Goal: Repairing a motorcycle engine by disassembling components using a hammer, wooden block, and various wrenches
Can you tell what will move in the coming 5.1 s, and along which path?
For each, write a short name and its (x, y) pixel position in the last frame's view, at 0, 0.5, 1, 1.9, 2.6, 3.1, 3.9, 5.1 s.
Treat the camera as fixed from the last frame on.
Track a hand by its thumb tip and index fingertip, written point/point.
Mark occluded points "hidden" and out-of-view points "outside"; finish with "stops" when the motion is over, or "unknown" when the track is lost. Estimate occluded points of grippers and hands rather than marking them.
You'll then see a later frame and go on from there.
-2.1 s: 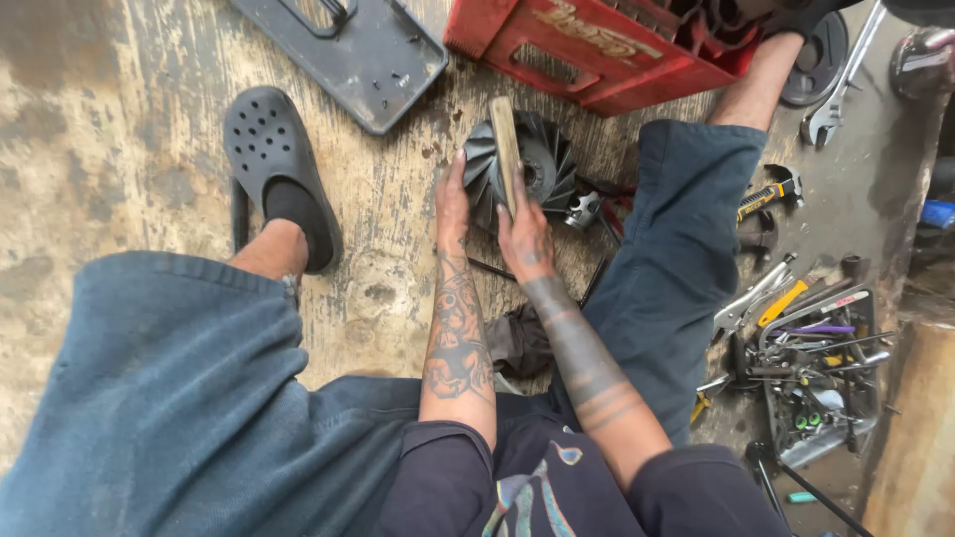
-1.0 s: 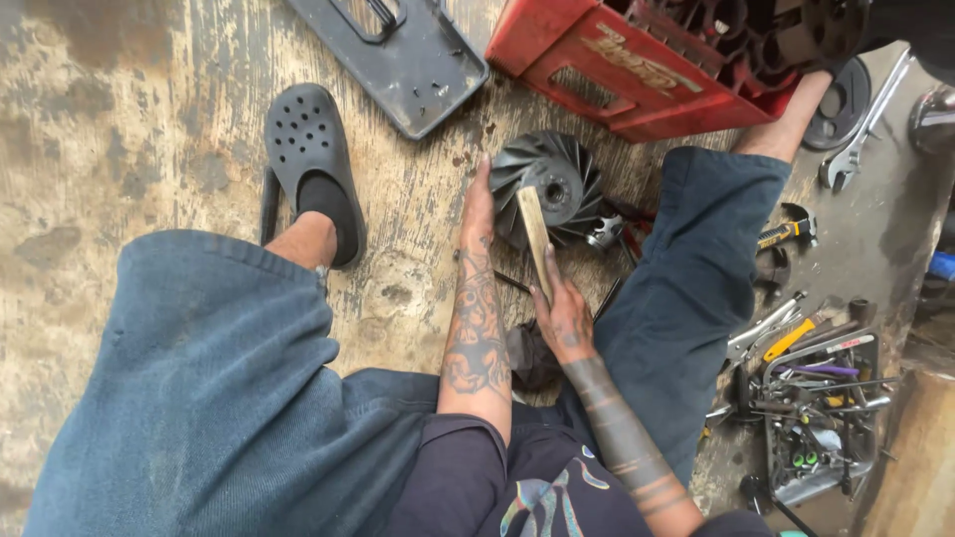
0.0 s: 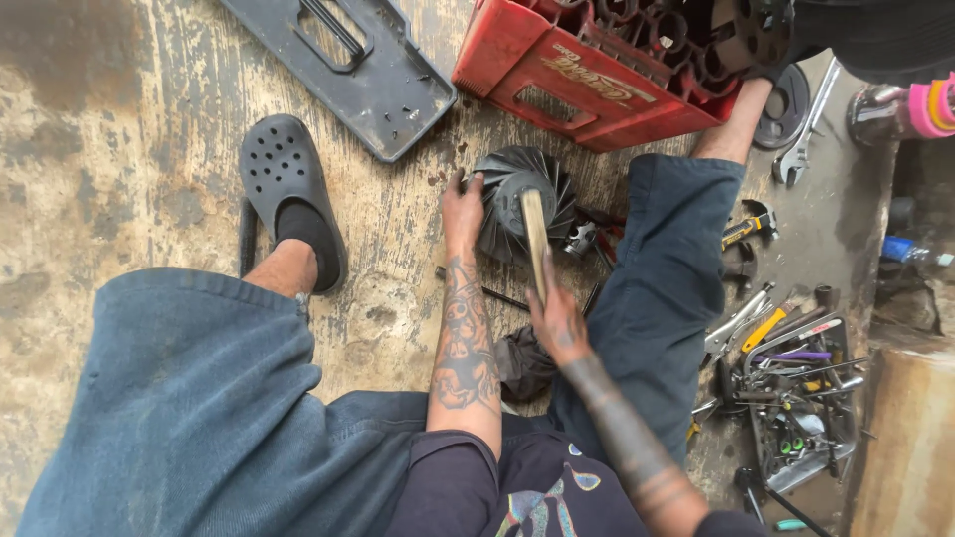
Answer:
wooden-handled brush: (537, 248) (534, 225) (538, 219) (539, 180) (539, 251) (520, 231) (541, 190) (538, 197)
dark finned flywheel: (521, 204) (531, 201) (530, 206) (533, 197) (522, 202) (509, 174) (520, 187) (522, 185)
left hand: (480, 179)/(464, 174) (480, 183)/(467, 178) (477, 185)/(466, 185) (491, 182)/(485, 177) (485, 183)/(471, 162) (476, 224)/(461, 184) (486, 215)/(472, 183) (484, 223)/(476, 188)
right hand: (530, 288)/(547, 247) (522, 269)/(543, 224) (529, 259)/(547, 218) (526, 226)/(544, 184) (523, 298)/(546, 255) (512, 279)/(528, 235) (524, 237)/(547, 192) (523, 242)/(544, 199)

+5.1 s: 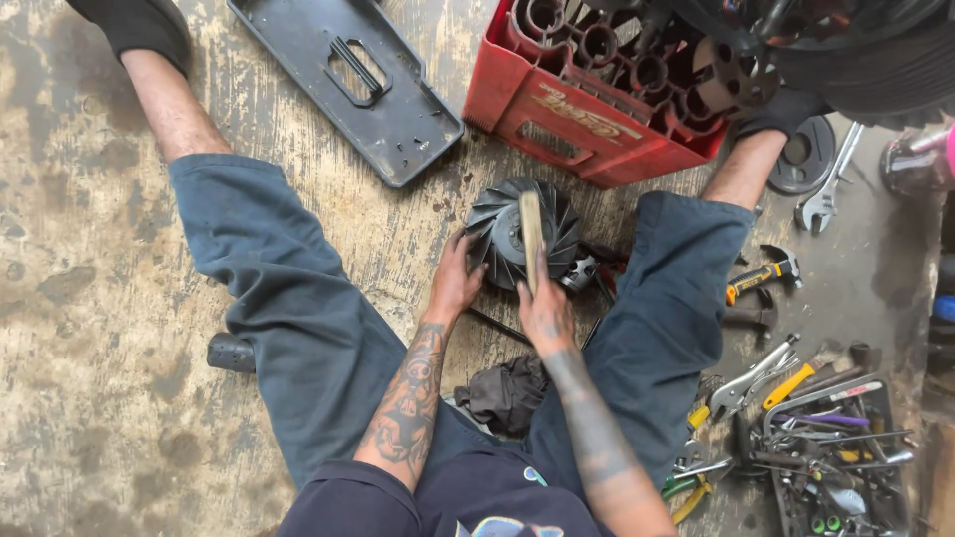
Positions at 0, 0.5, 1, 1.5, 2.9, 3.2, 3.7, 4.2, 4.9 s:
wooden-handled brush: (533, 242) (544, 246) (546, 263) (524, 266) (533, 280) (523, 252) (514, 255) (497, 267) (485, 268)
dark finned flywheel: (521, 233) (509, 234) (507, 241) (507, 235) (498, 232) stops
left hand: (486, 268)/(478, 235) (486, 249)/(454, 229) (469, 244)/(454, 229) (466, 257)/(444, 227) (464, 261)/(453, 231) (468, 265)/(458, 229) (462, 264)/(449, 231) stops
right hand: (519, 284)/(539, 244) (521, 287)/(551, 249) (529, 300)/(557, 258) (516, 309)/(530, 270) (522, 323)/(541, 278) (509, 287)/(526, 244) (508, 298)/(514, 277) (504, 306)/(506, 280) (504, 306)/(496, 271)

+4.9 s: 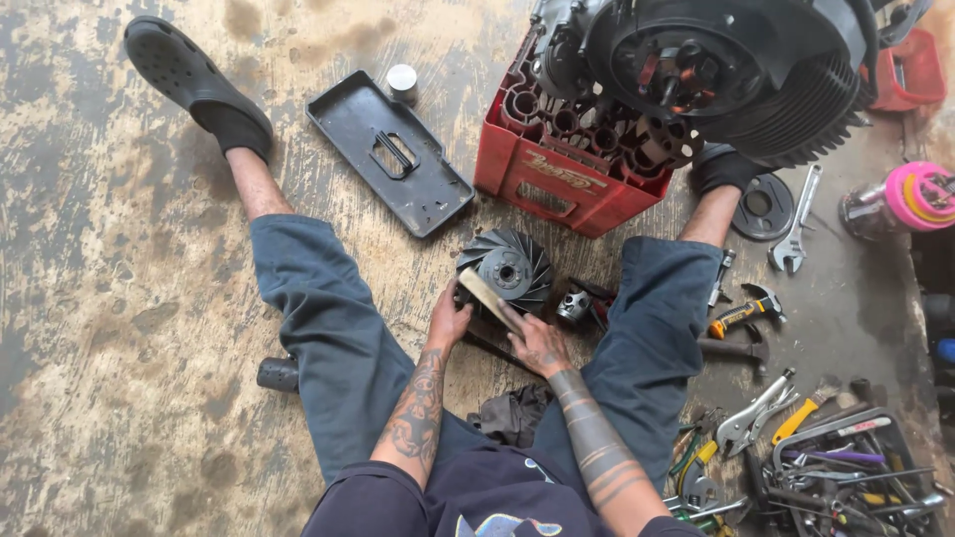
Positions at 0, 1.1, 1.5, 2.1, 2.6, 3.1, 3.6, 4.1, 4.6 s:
wooden-handled brush: (491, 301) (516, 289) (529, 285) (512, 290) (515, 290) (530, 283) stops
right hand: (509, 334)/(500, 303) (519, 324)/(519, 295) (524, 319)/(530, 290) (520, 323)/(520, 297) (520, 323)/(520, 296) (528, 317)/(535, 285) stops

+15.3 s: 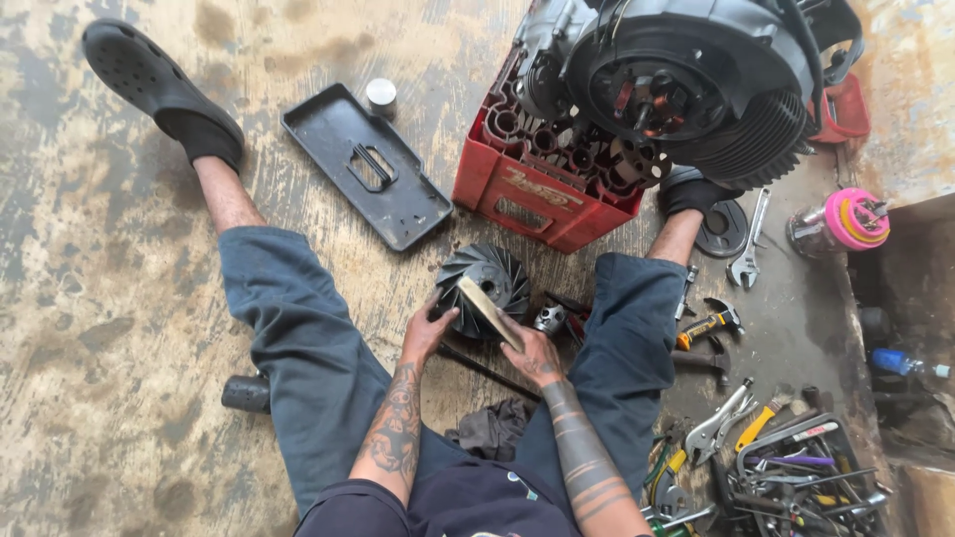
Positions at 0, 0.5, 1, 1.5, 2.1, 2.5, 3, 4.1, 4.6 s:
wooden-handled brush: (491, 313) (494, 308) (482, 308) (479, 309) (508, 302) (487, 312) (489, 311) (486, 312) (500, 306)

